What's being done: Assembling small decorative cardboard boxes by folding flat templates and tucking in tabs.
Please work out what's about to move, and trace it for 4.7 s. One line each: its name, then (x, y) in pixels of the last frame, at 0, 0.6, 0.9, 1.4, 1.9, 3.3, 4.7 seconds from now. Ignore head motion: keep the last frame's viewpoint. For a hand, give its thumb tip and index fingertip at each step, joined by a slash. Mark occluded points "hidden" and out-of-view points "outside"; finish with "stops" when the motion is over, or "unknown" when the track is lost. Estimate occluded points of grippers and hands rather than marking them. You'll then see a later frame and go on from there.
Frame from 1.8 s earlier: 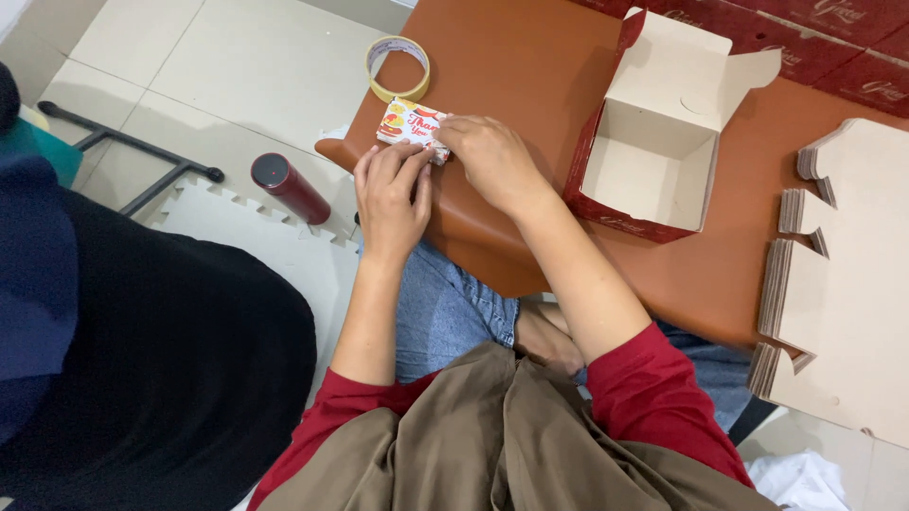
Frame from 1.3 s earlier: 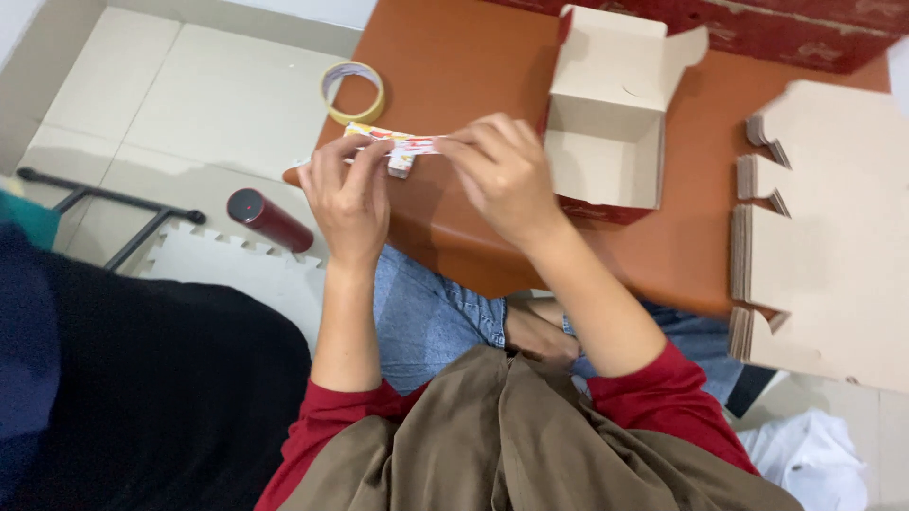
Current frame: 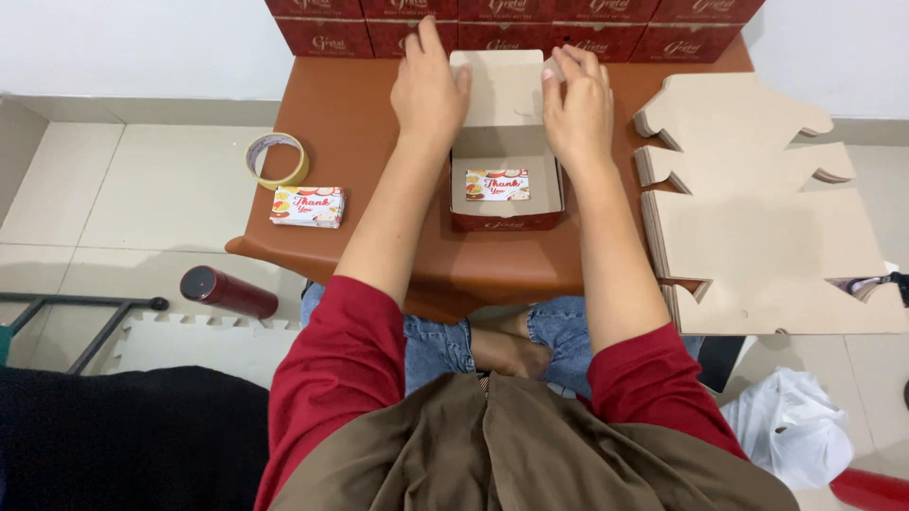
red and tan cardboard box: (506, 156) (512, 170) (515, 183) (515, 183) (514, 186) (510, 175) (505, 174)
left hand: (460, 70)/(426, 18) (428, 166)/(428, 140) (445, 195)/(434, 154) (456, 199)/(440, 166) (452, 200)/(434, 160) (442, 207)/(452, 179) (463, 220)/(463, 217)
right hand: (552, 75)/(557, 55) (587, 153)/(596, 128) (578, 173)/(588, 149) (565, 185)/(582, 174) (570, 194)/(580, 173) (584, 198)/(566, 166) (572, 209)/(563, 206)

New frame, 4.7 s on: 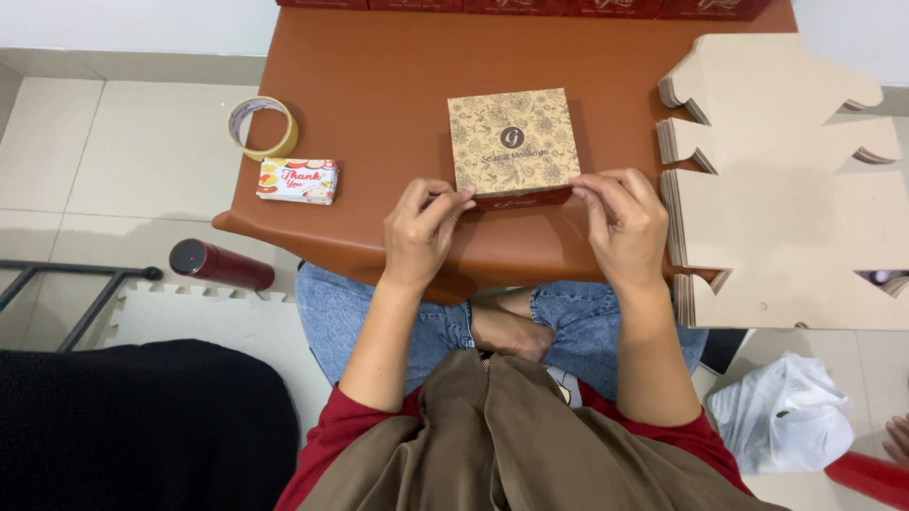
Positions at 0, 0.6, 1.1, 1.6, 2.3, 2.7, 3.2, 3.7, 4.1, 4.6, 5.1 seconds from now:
red and tan cardboard box: (513, 148) (542, 141) outside outside outside outside hidden hidden hidden hidden hidden
die-cut cardboard box template: (785, 185) (785, 185) (785, 185) (785, 185) (785, 185) (785, 185) (785, 185) (785, 185) (785, 185) (785, 185) (829, 188)
left hand: (468, 196)/(468, 193) (487, 189)/(487, 193) (751, 4)/(752, 3) outside outside (524, 222)/(522, 202) (509, 231)/(515, 203) (684, 310)/(702, 270) (696, 324)/(711, 274) (708, 317)/(720, 270) (727, 310)/(737, 244)
right hand: (583, 185)/(575, 183) (596, 201)/(590, 200) (871, 67)/(893, 52) outside (813, 7)/outside (590, 256)/(587, 224) (525, 239)/(528, 204) (715, 308)/(727, 281) (717, 316)/(737, 282) (712, 324)/(726, 281) (717, 321)/(733, 276)

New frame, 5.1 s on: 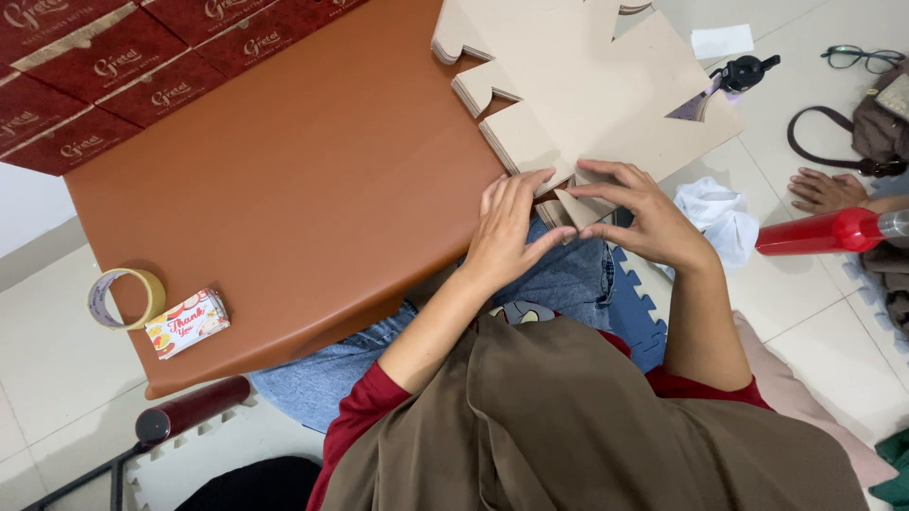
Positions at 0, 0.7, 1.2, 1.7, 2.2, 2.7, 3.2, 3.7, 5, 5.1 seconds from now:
die-cut cardboard box template: (596, 82) (580, 70) (380, 131) (288, 186) (293, 177) (285, 174) (297, 178) (313, 206) (308, 228) (308, 237)
left hand: (574, 232)/(553, 171) (555, 233)/(562, 216) (369, 289)/(297, 274) (289, 306)/(292, 308) (273, 273)/(246, 248) (286, 273)/(282, 247) (349, 311)/(294, 250) (274, 278)/(264, 279) (279, 261)/(221, 245) (304, 246)/(253, 227)
right hand: (577, 240)/(570, 193) (635, 149)/(636, 137) (386, 269)/(372, 252) (382, 256)/(373, 249) (382, 241)/(374, 188) (335, 302)/(315, 243) (403, 275)/(382, 194) (417, 198)/(416, 144) (390, 234)/(383, 197) (383, 263)/(375, 228)

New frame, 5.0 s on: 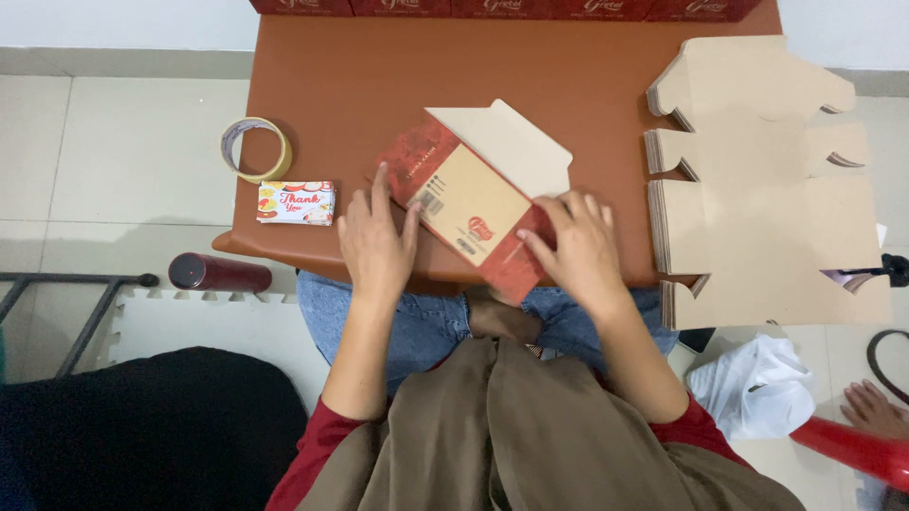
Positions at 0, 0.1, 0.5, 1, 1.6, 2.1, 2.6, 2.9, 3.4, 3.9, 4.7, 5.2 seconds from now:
die-cut cardboard box template: (476, 196) (472, 204) (473, 200) (474, 204) (486, 210) (449, 225) (442, 228) (457, 209) (481, 111) (494, 121) stops
left hand: (420, 206)/(386, 166) (449, 207)/(416, 166) (484, 211)/(458, 167) (479, 211)/(481, 174) (444, 240)/(430, 215) (446, 269)/(427, 216) (444, 272)/(428, 225) (451, 264)/(437, 218) (464, 218)/(471, 208) (471, 233)/(480, 230) (431, 225)/(381, 202) (452, 232)/(461, 209)
right hand: (526, 238)/(537, 203) (507, 260)/(518, 226) (500, 255)/(536, 193) (514, 177)/(517, 139) (575, 181)/(596, 136) (476, 278)/(484, 215) (447, 282)/(470, 178) (561, 210)/(565, 196) (557, 42)/outside (570, 255)/(592, 206) (527, 227)/(514, 205) (515, 230)/(542, 212)

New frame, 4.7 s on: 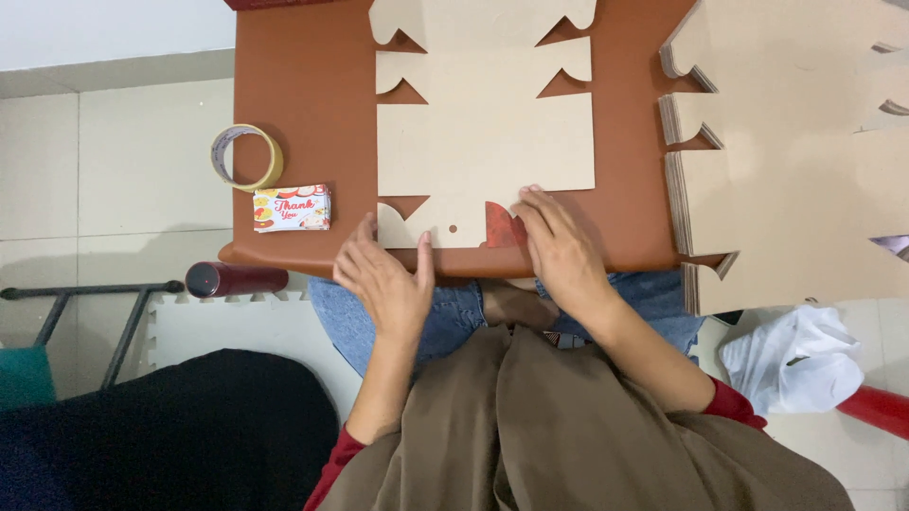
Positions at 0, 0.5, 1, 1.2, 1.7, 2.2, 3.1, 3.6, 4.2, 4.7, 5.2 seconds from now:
die-cut cardboard box template: (486, 114) (481, 113) (475, 113) (473, 115) (478, 117) (477, 112) (483, 114) (487, 161) (481, 176) (483, 170) (491, 167)
left hand: (429, 232)/(374, 214) (450, 238)/(457, 213) (460, 224)/(431, 214) (458, 225)/(425, 212) (460, 232)/(444, 193) (456, 147)/(459, 117) (484, 140)/(460, 60) (481, 166)/(469, 130) (470, 160)/(450, 130) (465, 101)/(462, 66) (470, 94)/(459, 59)
right hand: (530, 225)/(514, 203) (519, 229)/(546, 207) (530, 221)/(521, 186) (524, 175)/(513, 141) (527, 164)/(515, 120) (508, 141)/(515, 102) (506, 110)/(508, 51) (504, 146)/(508, 123) (515, 147)/(512, 116) (523, 82)/(515, 59) (553, 101)/(548, 60)

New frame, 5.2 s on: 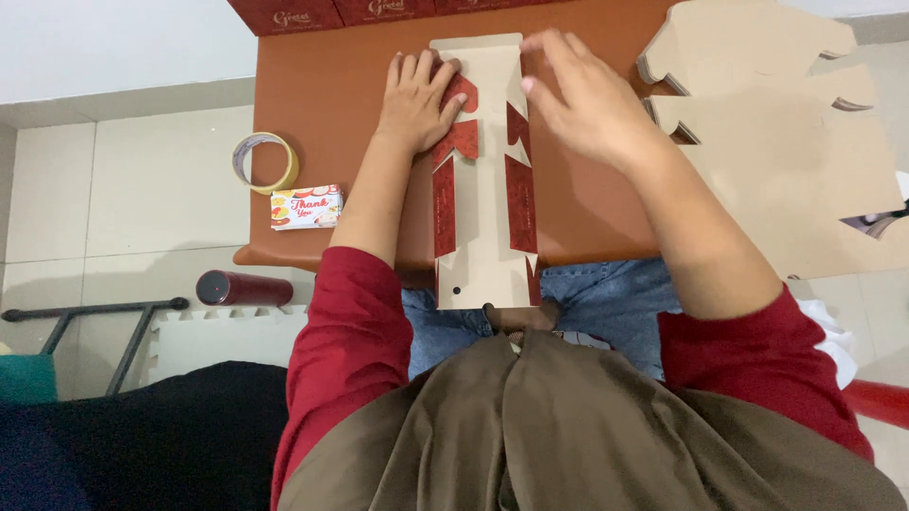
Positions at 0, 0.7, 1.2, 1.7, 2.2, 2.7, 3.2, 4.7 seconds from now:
die-cut cardboard box template: (483, 163) (485, 137) (479, 132) (466, 125) (460, 132) (498, 139) (473, 133) (520, 162)
left hand: (462, 95)/(452, 63) (398, 121)/(366, 113) (494, 176)/(497, 170) (489, 174)/(495, 175) (509, 194)/(513, 203) (395, 188)/(430, 170) (470, 259)/(454, 231) (471, 226)/(463, 227)
right hand: (537, 86)/(532, 50) (581, 247)/(612, 195) (554, 202)/(552, 201) (522, 186)/(528, 194) (598, 152)/(577, 140) (548, 257)/(544, 254) (486, 213)/(484, 187) (572, 194)/(566, 186)

